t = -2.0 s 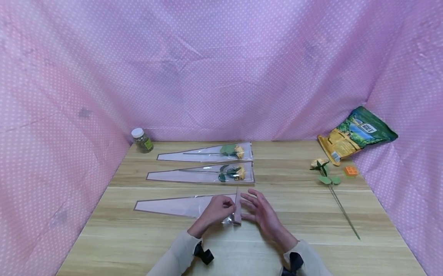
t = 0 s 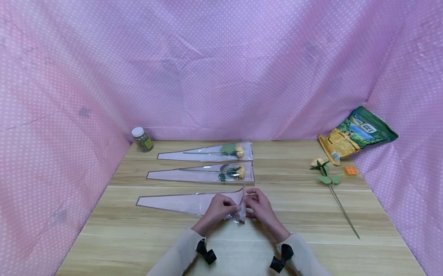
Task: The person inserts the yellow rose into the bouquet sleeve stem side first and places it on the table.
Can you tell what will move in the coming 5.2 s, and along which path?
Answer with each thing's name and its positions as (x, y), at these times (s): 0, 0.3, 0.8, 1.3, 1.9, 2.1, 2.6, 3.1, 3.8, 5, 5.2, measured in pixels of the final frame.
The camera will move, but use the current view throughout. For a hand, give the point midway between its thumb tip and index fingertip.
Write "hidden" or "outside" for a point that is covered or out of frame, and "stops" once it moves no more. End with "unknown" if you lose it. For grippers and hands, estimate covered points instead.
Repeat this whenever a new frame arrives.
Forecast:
yellow rose: (333, 190) (333, 190) (333, 190) (333, 190) (333, 190) (333, 190) (333, 190) (333, 190) (332, 189) (334, 176) (334, 174)
right hand: (244, 197) (244, 196) (245, 196) (253, 196) (252, 196) (254, 195) (304, 185) (341, 186) (337, 196) (334, 186) (333, 185)

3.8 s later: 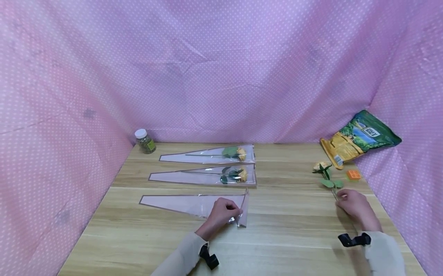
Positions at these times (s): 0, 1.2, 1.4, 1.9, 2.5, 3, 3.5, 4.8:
yellow rose: (335, 193) (337, 180) (336, 178) (335, 176) (323, 174) (305, 173) (291, 173) (289, 188)
left hand: (240, 214) (241, 214) (240, 214) (241, 213) (243, 213) (245, 212) (246, 213) (254, 211)
right hand: (340, 200) (336, 190) (335, 188) (331, 185) (317, 178) (298, 177) (282, 179) (281, 192)

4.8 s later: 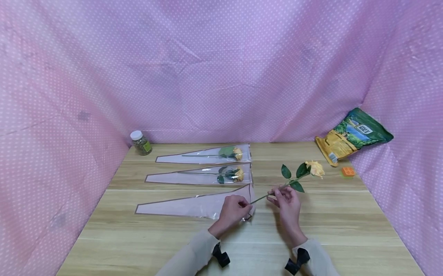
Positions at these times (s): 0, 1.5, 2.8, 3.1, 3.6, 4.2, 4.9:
yellow rose: (284, 186) (280, 192) (277, 192) (274, 194) stops
left hand: (251, 210) (256, 207) stops
right hand: (277, 190) (276, 194) (268, 195) (266, 196) (263, 197) (274, 196) (281, 190)

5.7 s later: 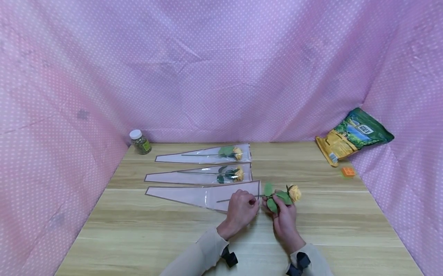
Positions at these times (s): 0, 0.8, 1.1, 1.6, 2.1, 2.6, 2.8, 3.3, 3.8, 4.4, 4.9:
clear pink bouquet sleeve: (206, 197) (205, 200) (205, 201) (205, 201) (205, 201) (203, 206) (203, 207) (204, 205) (203, 207) (205, 204) (203, 207)

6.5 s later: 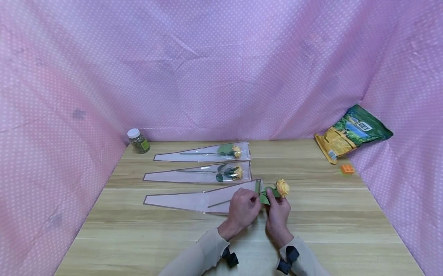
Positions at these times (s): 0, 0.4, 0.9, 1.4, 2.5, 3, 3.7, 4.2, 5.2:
yellow rose: (261, 194) (261, 194) (261, 194) (257, 197) (256, 196) (251, 196) (253, 195) (249, 196) (245, 199)
clear pink bouquet sleeve: (205, 201) (205, 201) (205, 200) (202, 213) (201, 211) (200, 209) stops
left hand: (258, 201) (257, 204) (260, 204) (260, 200) (242, 203) (241, 200) stops

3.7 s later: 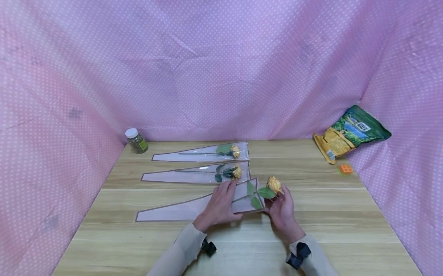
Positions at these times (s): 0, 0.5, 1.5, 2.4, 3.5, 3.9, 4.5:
yellow rose: (251, 195) (248, 196) (244, 199) (240, 201) (235, 203) (234, 203) (232, 204)
right hand: (275, 186) (275, 186) (270, 190) (266, 195) (261, 196) (259, 198) (253, 201)

